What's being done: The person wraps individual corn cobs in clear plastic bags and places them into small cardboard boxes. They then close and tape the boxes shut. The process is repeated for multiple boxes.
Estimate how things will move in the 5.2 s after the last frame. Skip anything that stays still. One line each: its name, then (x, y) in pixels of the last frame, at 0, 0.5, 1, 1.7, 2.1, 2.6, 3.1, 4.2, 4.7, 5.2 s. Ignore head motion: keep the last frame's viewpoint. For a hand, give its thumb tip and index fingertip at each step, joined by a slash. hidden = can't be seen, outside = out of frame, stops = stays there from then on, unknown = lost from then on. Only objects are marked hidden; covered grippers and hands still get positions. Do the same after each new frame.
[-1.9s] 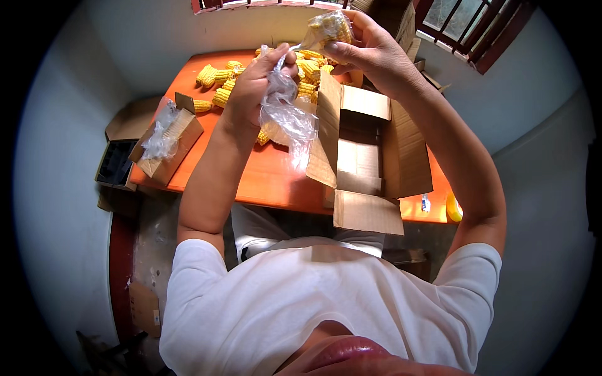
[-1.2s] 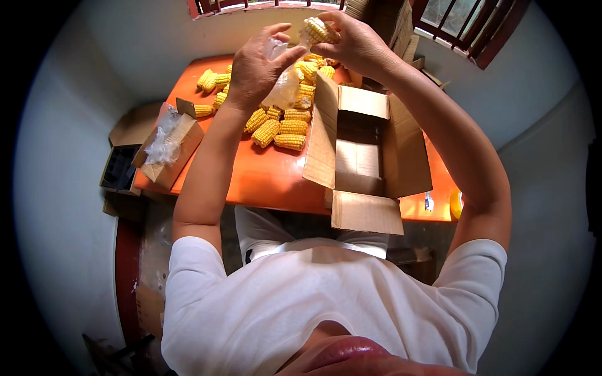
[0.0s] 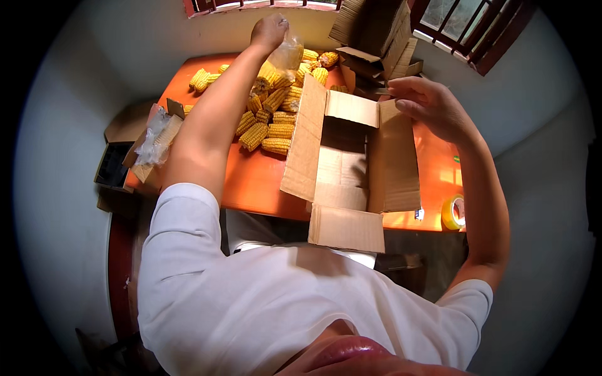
clear plastic bag: (286, 52) (266, 34) (156, 84) (161, 127) (170, 119) (163, 124) (162, 126) (161, 141) stops
empty open cardboard box: (348, 162) (348, 162) (348, 162) (348, 162) (348, 162) (351, 160) (455, 77) (419, 90) stops
cardboard box of wrapped corn: hidden hidden (308, 204) (308, 204) (308, 204) (308, 204) (308, 204) (345, 165) stops
left hand: (288, 23)/(284, 24) (266, 6)/(267, 7) (134, 88)/(137, 84) (169, 150)/(169, 147) (180, 147)/(177, 145) (166, 146)/(161, 134) (166, 139)/(154, 134) (327, 199)/(327, 159) (338, 213)/(330, 145) (337, 208)/(335, 156)
right hand: (400, 100)/(392, 84) (432, 127)/(424, 116) (447, 180)/(443, 172) (430, 184)/(426, 178) (425, 190)/(421, 177) (399, 193)/(397, 193) (468, 97)/(462, 101) (351, 183)/(354, 173) (337, 182)/(339, 177) (340, 187)/(345, 182)

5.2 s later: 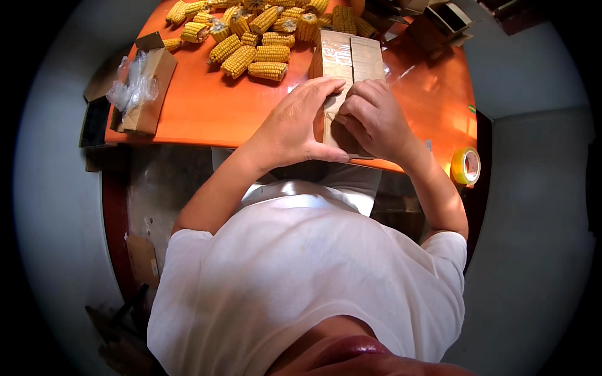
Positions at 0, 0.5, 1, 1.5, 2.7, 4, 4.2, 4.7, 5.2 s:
cardboard box of wrapped corn: (350, 92) (346, 91) (348, 90) (354, 94) (353, 106) (362, 103) (356, 103) (346, 107) (345, 103)
strip of clear tape: (333, 116) (328, 113) (348, 107) (424, 122) (383, 228) hidden hidden hidden hidden
reddish corn cob in plastic wrap: hidden hidden hidden hidden hidden (352, 136) (352, 136) (352, 136) (359, 111)
left hand: (339, 145)/(339, 82) (314, 119)/(316, 113) (342, 116)/(343, 117) (350, 143)/(357, 97) (330, 125)/(338, 108) (338, 179)/(366, 161) (336, 175)/(360, 161) (324, 151)/(319, 122) (318, 135)/(318, 101)
right hand: (343, 119)/(351, 114) (343, 112)/(350, 107) (357, 108)/(354, 95) (430, 125)/(430, 122) (388, 224)/(389, 224) (393, 141)/(382, 108) (395, 132)/(393, 114) (379, 139)/(373, 120) (381, 100)/(382, 97)

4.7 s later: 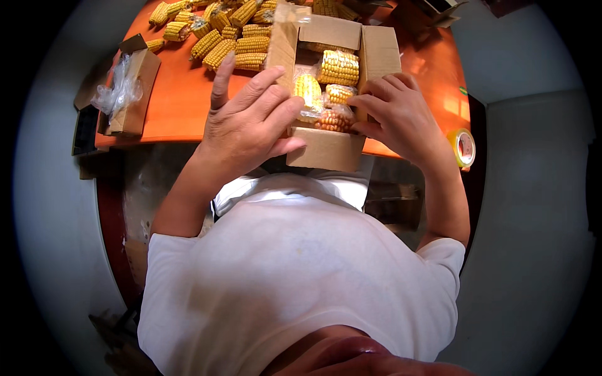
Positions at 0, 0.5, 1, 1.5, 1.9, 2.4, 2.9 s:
reddish corn cob in plastic wrap: (334, 119) (342, 92) (332, 56) (359, 42) (377, 39) (376, 32) (380, 12)
left hand: (306, 135)/(298, 106) (298, 118)/(297, 83) (330, 73)/(330, 44) (335, 38)/(339, 33) (314, 19)/(323, 37) (335, 41)/(328, 36) outside
right hand: (365, 121)/(358, 101) (363, 79)/(364, 76) (364, 33)/(359, 33) (377, 25)/(358, 14) (387, 14)/(366, 11) (386, 1)/(362, 1) outside

